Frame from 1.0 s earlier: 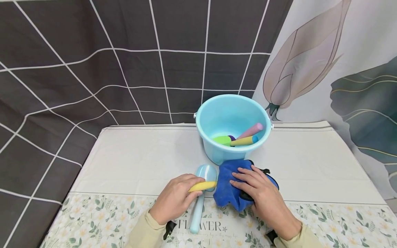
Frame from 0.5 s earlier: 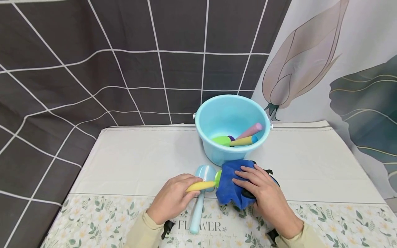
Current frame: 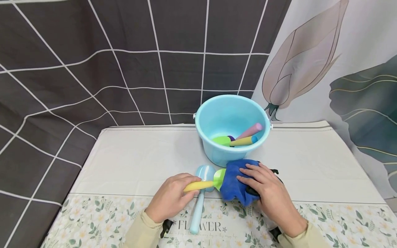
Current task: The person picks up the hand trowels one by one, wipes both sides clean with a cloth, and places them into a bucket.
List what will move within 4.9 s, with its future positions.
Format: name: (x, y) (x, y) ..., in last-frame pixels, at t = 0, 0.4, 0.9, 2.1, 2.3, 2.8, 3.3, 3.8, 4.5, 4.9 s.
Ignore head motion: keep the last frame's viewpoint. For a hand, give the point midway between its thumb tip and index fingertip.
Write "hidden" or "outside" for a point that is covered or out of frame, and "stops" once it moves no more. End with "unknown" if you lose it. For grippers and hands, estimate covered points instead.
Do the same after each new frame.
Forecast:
green trowel with yellow handle: (212, 184) (210, 183) (207, 181) (211, 188) (212, 189) (214, 192) (203, 193) stops
blue cloth: (244, 182) (249, 179) (254, 172) (257, 170) (255, 171) (247, 176) (232, 188) (230, 191) stops
left hand: (202, 187) (199, 186) (196, 185) (200, 193) (200, 194) (203, 198) (203, 199) (204, 207) (199, 207) (202, 205)
right hand: (254, 184) (259, 181) (269, 176) (274, 173) (272, 173) (264, 178) (247, 192) (242, 196) (240, 200) (242, 196)

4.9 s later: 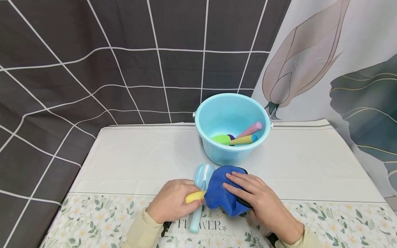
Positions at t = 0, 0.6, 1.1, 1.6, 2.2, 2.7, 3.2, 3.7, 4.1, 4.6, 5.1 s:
green trowel with yellow handle: (202, 195) (208, 193) (211, 190) (209, 186) (208, 185) (210, 188) (214, 191) (216, 196) (213, 200) (201, 199) (202, 199)
blue cloth: (230, 190) (235, 186) (239, 184) (244, 180) (248, 177) (251, 172) (250, 174) (243, 182) (241, 184) (228, 195) (229, 194)
left hand: (202, 204) (201, 203) (200, 200) (198, 198) (197, 197) (198, 200) (202, 203) (206, 207) (208, 209) (205, 206) (202, 206)
right hand: (242, 195) (246, 190) (248, 187) (255, 182) (263, 177) (272, 173) (268, 172) (259, 179) (251, 186) (235, 196) (241, 198)

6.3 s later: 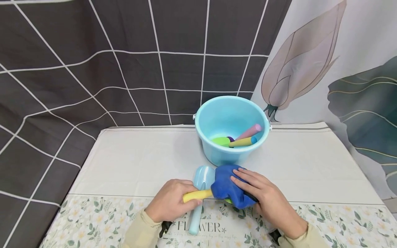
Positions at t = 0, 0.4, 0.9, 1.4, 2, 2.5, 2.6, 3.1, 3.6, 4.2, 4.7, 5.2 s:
green trowel with yellow handle: (210, 194) (211, 191) (209, 190) (207, 189) (203, 186) (198, 183) (197, 182) (195, 182) (189, 171) (195, 132) (210, 123) (214, 127)
blue cloth: (234, 186) (236, 184) (239, 183) (240, 182) (244, 181) (247, 179) (248, 178) (254, 175) (252, 175) (252, 176) (250, 177) (249, 178)
left hand: (203, 203) (200, 202) (198, 201) (197, 199) (192, 197) (186, 194) (186, 194) (184, 192) (177, 181) (181, 139) (196, 126) (210, 122)
right hand: (250, 189) (248, 187) (250, 185) (253, 184) (258, 182) (262, 180) (263, 179) (271, 175) (268, 177) (268, 177) (266, 178) (265, 179)

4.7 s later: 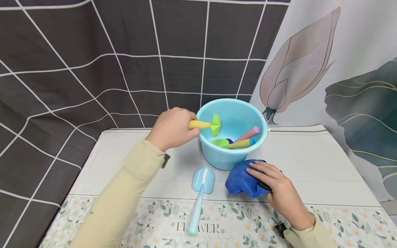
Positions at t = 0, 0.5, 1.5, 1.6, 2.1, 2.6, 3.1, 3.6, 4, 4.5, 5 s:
green trowel with yellow handle: (209, 125) (213, 129) (221, 142) (222, 142) (218, 140) stops
left hand: (196, 128) (210, 124) (218, 139) (220, 141) (223, 131) (188, 134) (176, 166) (196, 206) (202, 220) (197, 218) (196, 214)

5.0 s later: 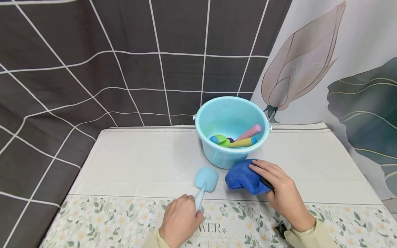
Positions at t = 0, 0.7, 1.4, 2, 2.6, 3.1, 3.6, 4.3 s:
light blue trowel: (199, 198) (198, 194) (205, 193) (205, 194) (203, 191) (206, 189) (205, 188) (204, 186)
blue cloth: (249, 177) (251, 175) (245, 180) (232, 190) (229, 192) (233, 190) (239, 188) (243, 186)
left hand: (197, 214) (192, 206) (197, 203) (206, 196) (206, 193) (204, 191) (202, 190) (198, 189)
right hand: (267, 178) (271, 176) (262, 181) (249, 193) (239, 196) (244, 195) (248, 192) (256, 188)

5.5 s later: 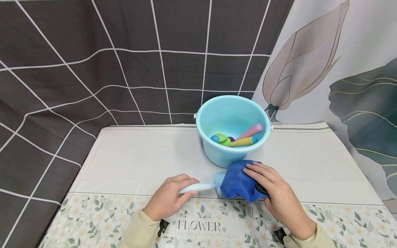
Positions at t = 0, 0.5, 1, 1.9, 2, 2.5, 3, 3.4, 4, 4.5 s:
blue cloth: (244, 180) (238, 184) (232, 193) (237, 190) (237, 190) (238, 190) (241, 188) (242, 188) (245, 186) (248, 183)
left hand: (202, 189) (209, 194) (212, 193) (209, 191) (209, 191) (208, 191) (206, 189) (205, 189) (202, 188) (198, 187)
right hand: (262, 181) (255, 186) (242, 195) (246, 194) (246, 194) (249, 194) (252, 192) (253, 191) (258, 187) (261, 182)

